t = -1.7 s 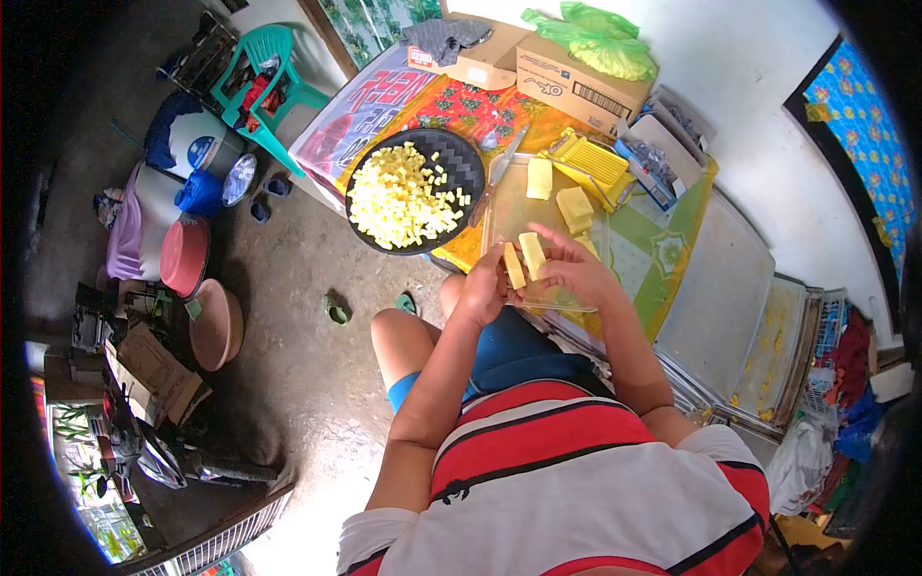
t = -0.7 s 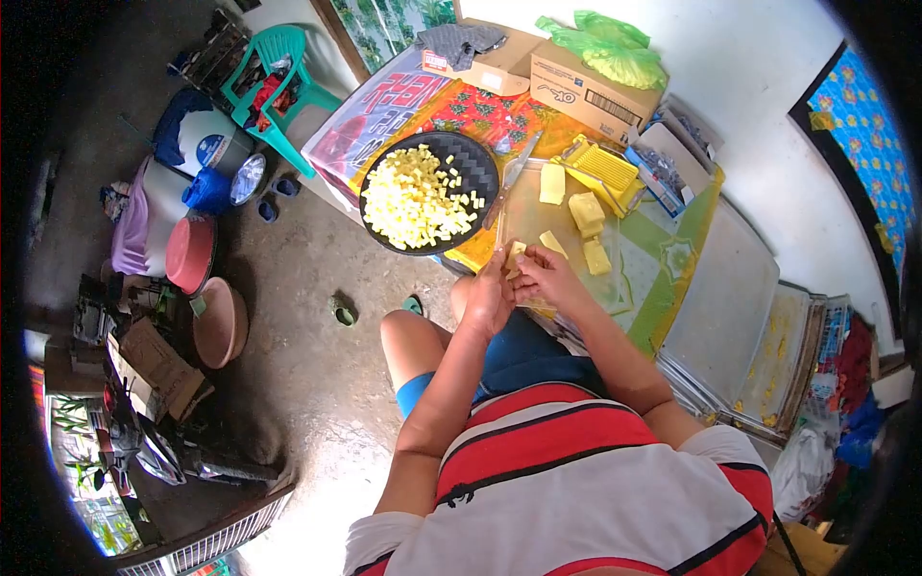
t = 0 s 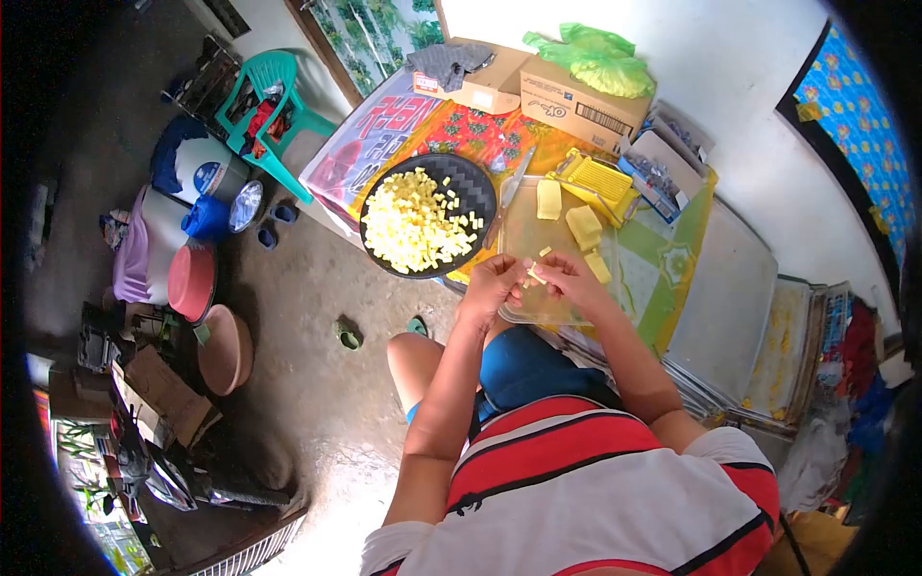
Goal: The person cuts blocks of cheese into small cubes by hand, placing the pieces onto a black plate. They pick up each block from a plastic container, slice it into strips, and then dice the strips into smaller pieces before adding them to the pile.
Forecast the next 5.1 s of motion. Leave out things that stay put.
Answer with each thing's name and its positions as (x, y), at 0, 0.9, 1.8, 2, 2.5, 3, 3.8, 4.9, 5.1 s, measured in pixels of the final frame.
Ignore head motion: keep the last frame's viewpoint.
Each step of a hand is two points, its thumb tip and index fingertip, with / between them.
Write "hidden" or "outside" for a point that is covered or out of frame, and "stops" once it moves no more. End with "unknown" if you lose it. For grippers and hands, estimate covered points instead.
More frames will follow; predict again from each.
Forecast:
thin yellow cheese slice: (529, 271) (547, 247) (548, 232) (536, 231) (519, 250) (520, 249) (506, 237) (525, 234) (522, 235)
left hand: (527, 262)/(525, 272) (525, 247)/(529, 244) (483, 226)/(485, 225) (449, 228)/(444, 222) (518, 248)/(521, 253) (465, 231)/(462, 223) (490, 229)/(489, 232) (480, 231)/(480, 229) (460, 227)/(455, 224)
right hand: (536, 269)/(535, 273) (559, 242)/(552, 244) (555, 232)/(545, 225) (542, 234)/(535, 227) (523, 250)/(516, 247) (524, 252)/(518, 240) (511, 239)/(510, 229) (535, 235)/(527, 225) (532, 236)/(524, 224)

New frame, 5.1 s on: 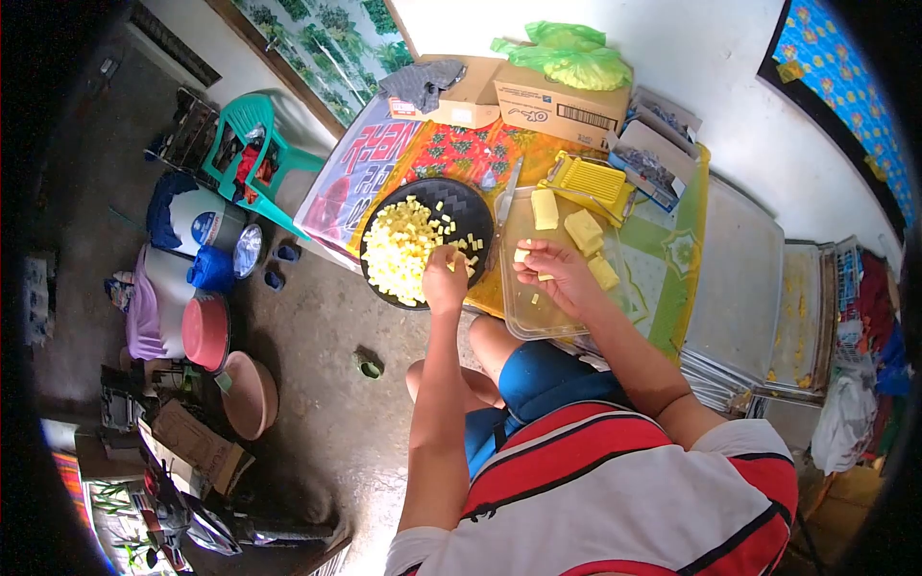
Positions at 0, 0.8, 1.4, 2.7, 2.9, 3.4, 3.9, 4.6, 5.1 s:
thin yellow cheese slice: (521, 256) (510, 266) (513, 263) (495, 264) (498, 269) (513, 270) (519, 262) (504, 267) (506, 264)
left hand: (459, 254)/(454, 251) (503, 269)/(509, 266) (472, 255)/(474, 254) (493, 276)/(481, 263) (492, 272)/(489, 269) (510, 278)/(512, 280) (468, 265)/(461, 263) (495, 272)/(497, 265) (477, 264)/(482, 263)
right hand: (531, 256)/(522, 245) (517, 269)/(512, 259) (522, 265)/(514, 252) (499, 225)/(474, 238) (502, 245)/(481, 247) (524, 272)/(513, 263) (527, 267)/(517, 255) (512, 272)/(508, 256) (515, 268)/(510, 255)

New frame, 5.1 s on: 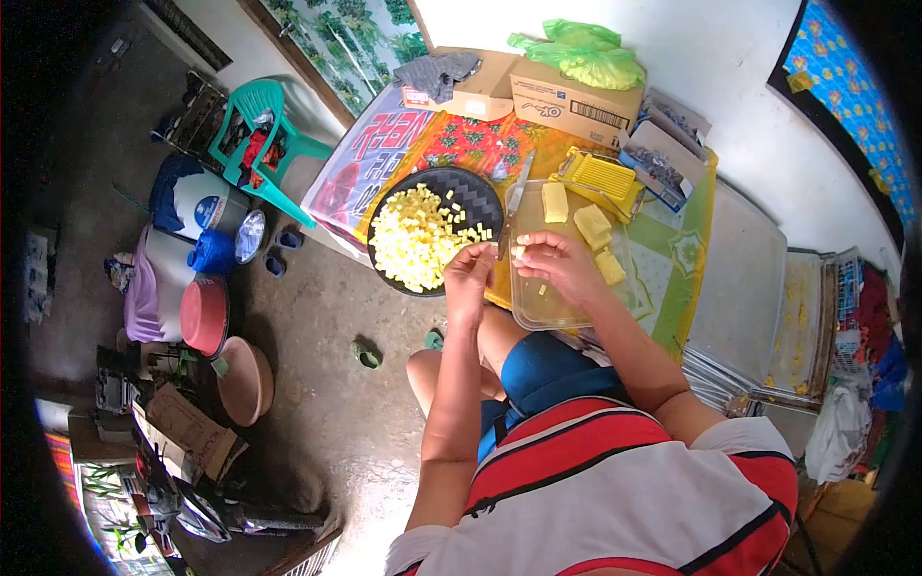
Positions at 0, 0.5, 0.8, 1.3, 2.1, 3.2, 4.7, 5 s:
left hand: (489, 250)/(494, 249) (447, 250)/(446, 238) (459, 270)/(456, 261) (487, 280)/(484, 272) (544, 279)/(539, 265) (566, 295)/(559, 266) (539, 284)/(534, 268) (545, 289)/(547, 284)
right hand: (527, 255)/(522, 242) (512, 247)/(508, 235) (480, 240)/(478, 231) (534, 257)/(532, 247) (561, 276)/(553, 243) (577, 286)/(565, 237) (557, 286)/(558, 255) (560, 291)/(560, 258)

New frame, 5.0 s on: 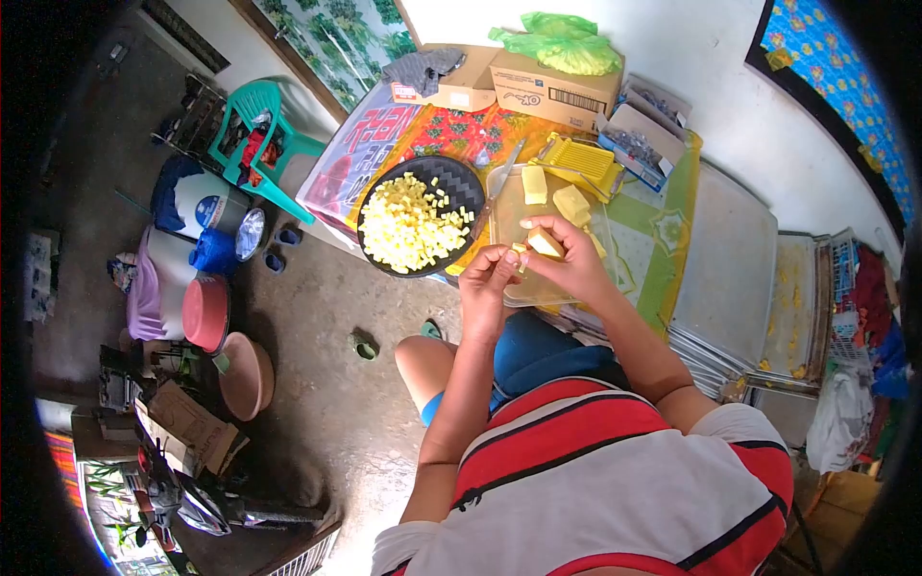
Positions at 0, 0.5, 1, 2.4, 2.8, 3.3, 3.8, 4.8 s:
left hand: (512, 256)/(515, 253) (508, 255)/(518, 258) (511, 255)/(518, 255) (516, 261)/(521, 260) (513, 260)/(520, 262) (508, 254)/(520, 256) (509, 255)/(516, 258) (495, 260)/(498, 262)
right hand: (526, 258)/(526, 227) (531, 255)/(528, 220) (533, 255)/(529, 222) (529, 269)/(525, 234) (532, 267)/(525, 233) (533, 251)/(528, 222) (531, 255)/(527, 227) (538, 268)/(542, 248)

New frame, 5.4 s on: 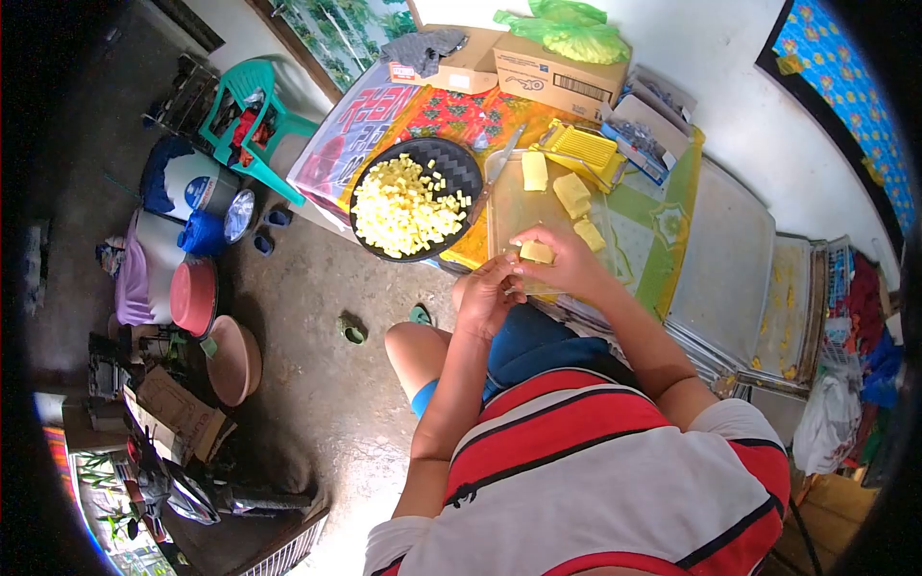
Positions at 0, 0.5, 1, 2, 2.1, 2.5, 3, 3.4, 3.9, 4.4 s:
thick yellow cheese slice: (536, 252) (538, 258) (541, 257) (546, 240) (545, 240) (539, 240) (542, 233) (527, 223) (515, 229) (520, 242)
left hand: (508, 257)/(516, 260) (507, 257)/(515, 265) (516, 256)/(522, 264) (479, 230)/(472, 217) (504, 244)/(500, 227) (512, 245)/(507, 231) (509, 231)/(506, 217) (437, 207)/(431, 196) (511, 231)/(508, 218) (510, 243)/(514, 230)
right hand: (521, 269)/(521, 242) (521, 273)/(518, 248) (524, 271)/(521, 246) (526, 236)/(526, 231) (527, 232)/(524, 226) (519, 234)/(519, 227) (526, 221)/(525, 219) (534, 216)/(524, 203) (524, 223)/(521, 199) (526, 236)/(522, 210)

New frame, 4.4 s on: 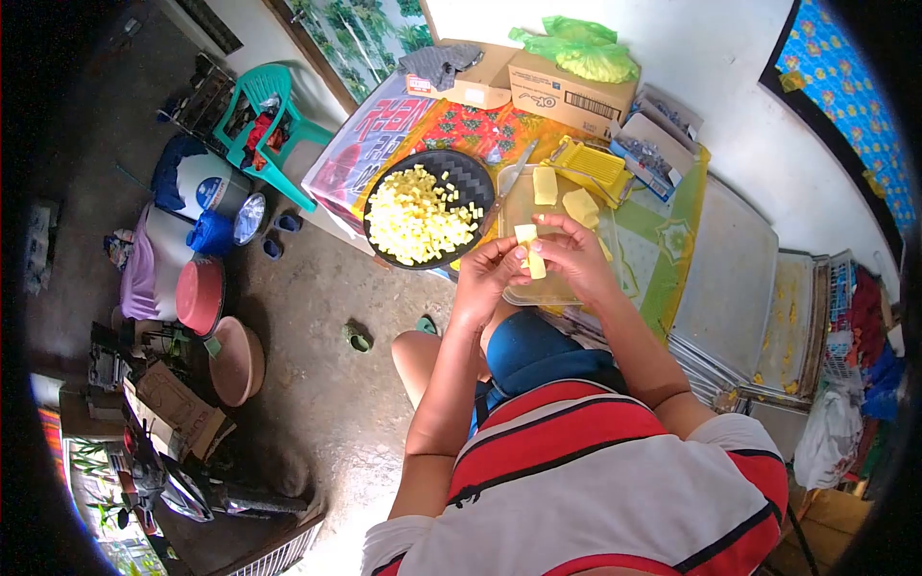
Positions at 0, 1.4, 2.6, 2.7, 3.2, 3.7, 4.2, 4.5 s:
thick yellow cheese slice: (532, 251) (519, 254) (548, 238) (547, 238) (553, 234) (544, 237) stops
left hand: (523, 251)/(526, 239) (505, 249)/(516, 241) (530, 237)/(532, 239) (528, 237)/(531, 239) (521, 231)/(525, 233) (446, 220)/(436, 211) (528, 235)/(531, 234) (524, 231)/(529, 233)
right hand: (538, 245)/(534, 220) (518, 262)/(519, 255) (546, 243)/(543, 241) (545, 243)/(540, 239) (550, 239)/(543, 228) stops

